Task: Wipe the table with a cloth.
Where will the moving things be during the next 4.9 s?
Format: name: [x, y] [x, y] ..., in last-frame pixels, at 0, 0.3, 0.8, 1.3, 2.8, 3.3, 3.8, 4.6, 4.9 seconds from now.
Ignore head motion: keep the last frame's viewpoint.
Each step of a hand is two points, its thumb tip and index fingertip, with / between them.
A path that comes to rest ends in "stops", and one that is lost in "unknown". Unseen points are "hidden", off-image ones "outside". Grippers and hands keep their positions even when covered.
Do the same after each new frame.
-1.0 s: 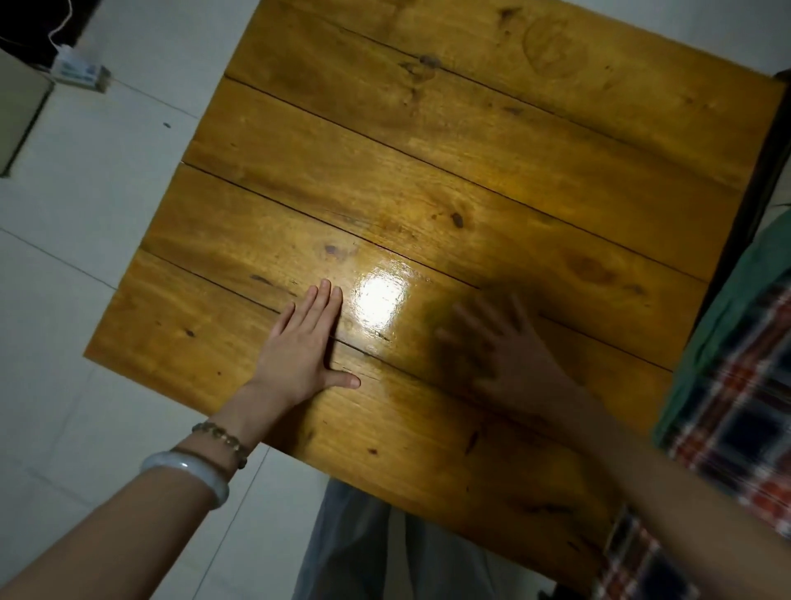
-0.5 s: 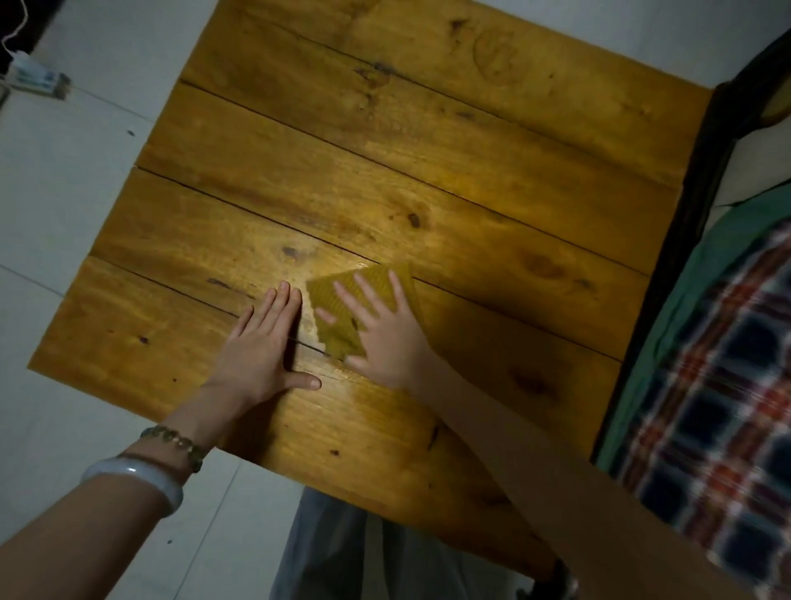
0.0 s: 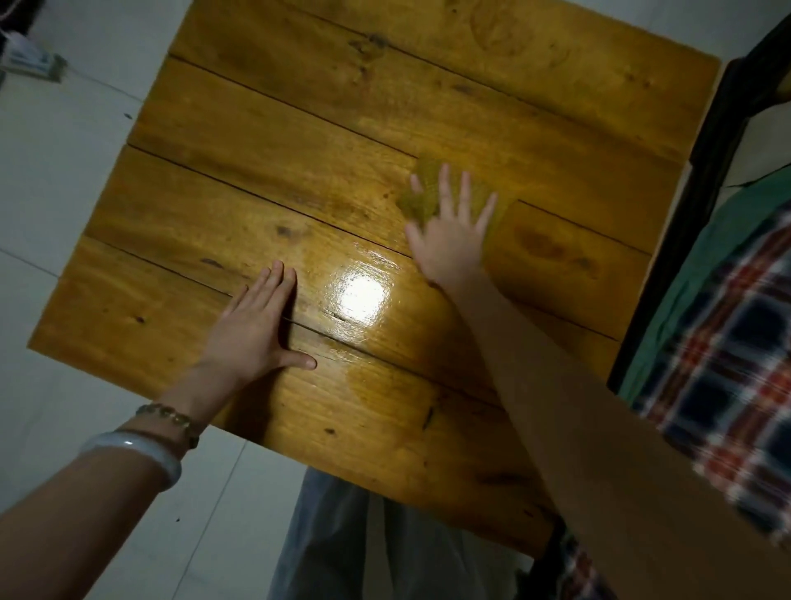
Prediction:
yellow mesh cloth: [455, 210] [365, 293] [365, 260] [387, 351] [568, 294] [369, 271] [386, 305] [480, 261] [434, 304]
left hand: [320, 368]/[290, 262] [320, 366]/[288, 261] [319, 366]/[288, 261] [319, 368]/[289, 265] [317, 368]/[287, 263] [312, 371]/[288, 262] [286, 373]/[284, 264] [284, 370]/[284, 267] [307, 308]/[301, 250]
right hand: [403, 219]/[413, 174] [343, 339]/[325, 291] [331, 292]/[325, 251] [357, 385]/[347, 336] [515, 308]/[536, 265] [320, 294]/[333, 252] [350, 334]/[348, 283] [427, 270]/[442, 222] [368, 357]/[382, 306]

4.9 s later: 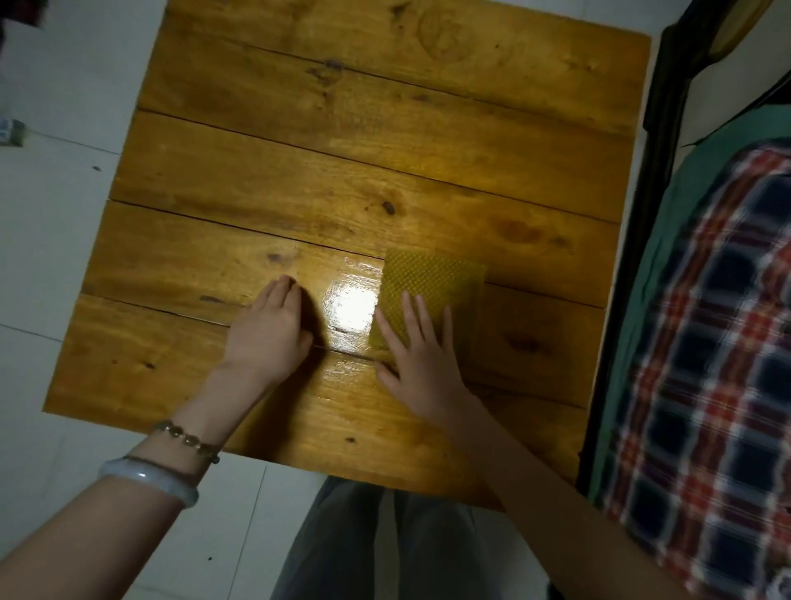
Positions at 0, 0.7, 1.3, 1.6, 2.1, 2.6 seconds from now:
yellow mesh cloth: [429, 303] [431, 304] [494, 240] [547, 151] [587, 77] [592, 68]
left hand: [310, 327]/[295, 273] [400, 261]/[396, 247] [464, 200]/[465, 191] [517, 105]/[522, 92] [567, 15]/[571, 10] [588, 56]/[592, 11]
right hand: [376, 363]/[380, 313] [486, 275]/[488, 266] [550, 212]/[552, 207] [606, 119]/[613, 109] [655, 49]/[654, 43] [625, 63]/[634, 37]

